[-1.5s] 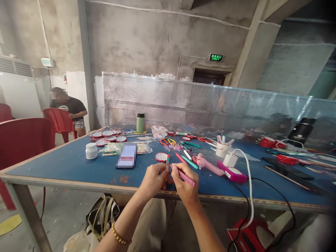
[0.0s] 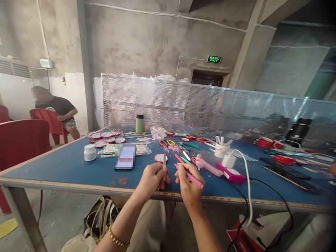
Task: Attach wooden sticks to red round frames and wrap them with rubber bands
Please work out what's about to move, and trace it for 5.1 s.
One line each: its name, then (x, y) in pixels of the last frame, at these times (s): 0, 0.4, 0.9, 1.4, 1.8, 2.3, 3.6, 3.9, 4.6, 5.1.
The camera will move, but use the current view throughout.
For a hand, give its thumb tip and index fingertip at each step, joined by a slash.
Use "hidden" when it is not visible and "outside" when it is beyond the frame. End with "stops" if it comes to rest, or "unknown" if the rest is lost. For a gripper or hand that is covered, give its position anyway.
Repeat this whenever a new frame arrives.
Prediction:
pink marker: (191, 177) (193, 177) (209, 186) (195, 161) (195, 160) hidden hidden (188, 161) stops
white marker with green end: (186, 155) (186, 155) (186, 155) (186, 155) (186, 155) (186, 155) (185, 151) (189, 153) (219, 164) (207, 179)
left hand: (168, 168)/(169, 174) (169, 167)/(170, 173) (169, 168)/(169, 172) (170, 171)/(169, 179) (170, 173)/(168, 182) (168, 172)/(167, 180) stops
right hand: (180, 165)/(177, 167) (183, 165)/(180, 164) (209, 183)/(206, 168) (195, 164)/(195, 167) (197, 163)/(197, 167) (186, 153)/(188, 158) (184, 153)/(185, 149) unknown

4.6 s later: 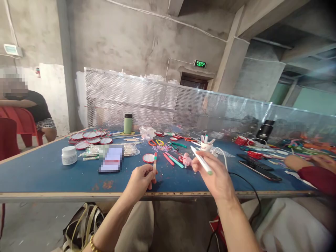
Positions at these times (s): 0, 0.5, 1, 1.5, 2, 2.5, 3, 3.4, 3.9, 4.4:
white marker with green end: (202, 161) (190, 176) (182, 174) (170, 173) (171, 174) stops
right hand: (202, 158)/(197, 154) (184, 168)/(183, 172) (172, 168)/(170, 170) (162, 167)/(161, 169) (163, 166)/(161, 170) (163, 166)/(160, 169) stops

